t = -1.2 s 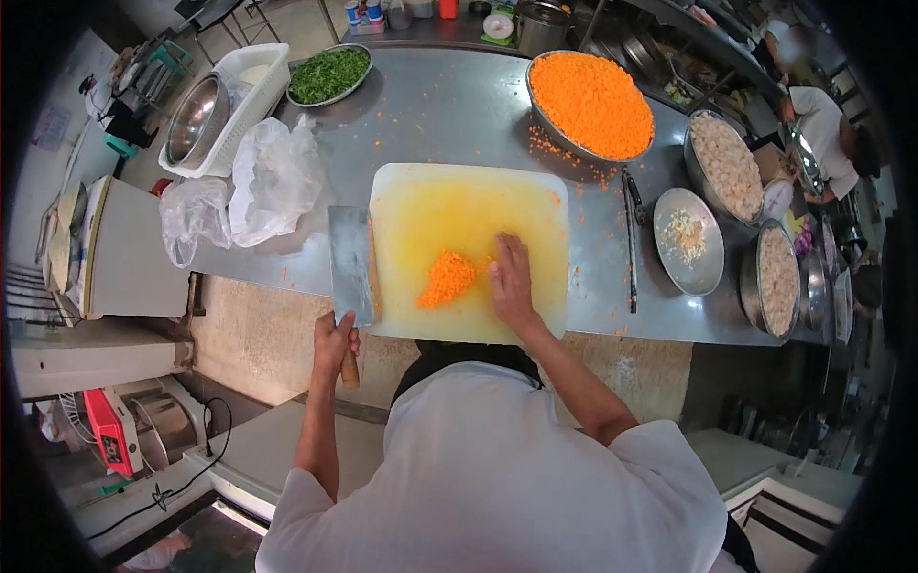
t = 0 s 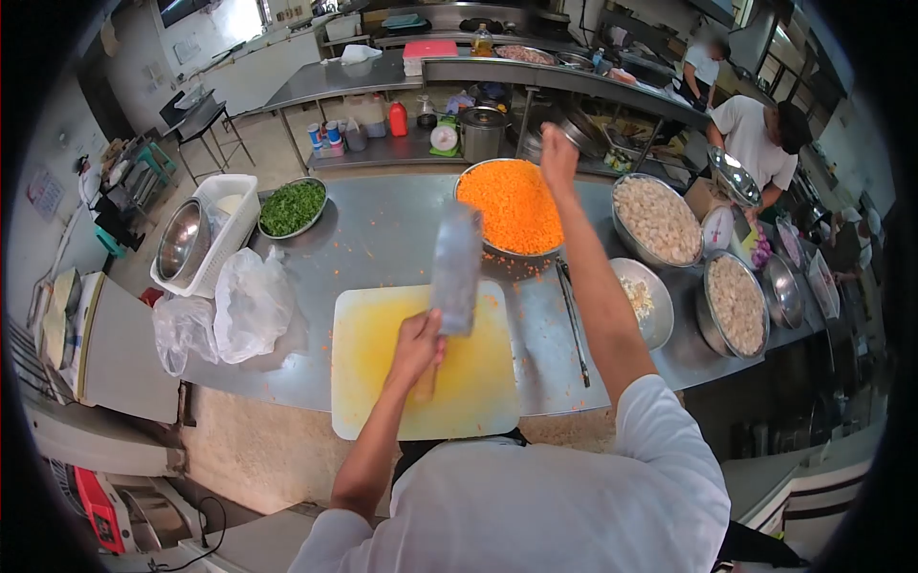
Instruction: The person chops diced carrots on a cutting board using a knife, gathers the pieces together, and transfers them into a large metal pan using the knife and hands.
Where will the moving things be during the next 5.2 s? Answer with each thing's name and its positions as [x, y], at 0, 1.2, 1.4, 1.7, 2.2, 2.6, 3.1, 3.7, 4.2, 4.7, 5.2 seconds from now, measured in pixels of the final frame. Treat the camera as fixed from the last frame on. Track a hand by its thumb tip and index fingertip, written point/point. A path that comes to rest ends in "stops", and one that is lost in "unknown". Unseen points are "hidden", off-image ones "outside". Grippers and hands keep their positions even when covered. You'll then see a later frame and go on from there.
steel cleaver with wooden handle: [455, 282] [404, 225] [467, 234] [528, 210] [522, 200] [415, 216] [401, 356] [375, 359] [405, 341] [479, 298] [479, 298]
left hand: [439, 306]/[443, 330] [372, 308]/[370, 268] [398, 277]/[409, 244] [452, 233]/[453, 225] [432, 236]/[431, 235] [356, 280]/[347, 266] [377, 406]/[366, 396] [362, 359]/[359, 353] [420, 316]/[424, 302] [475, 185]/[457, 182] [495, 128]/[484, 126]
right hand: [550, 125]/[548, 121] [560, 316]/[568, 308] [590, 286]/[595, 273] [487, 238]/[494, 196] [479, 223]/[485, 185] [548, 144]/[550, 122] [546, 258]/[557, 239] [539, 341]/[547, 323] [571, 347]/[577, 337] [575, 315]/[574, 307] [575, 299]/[571, 292]

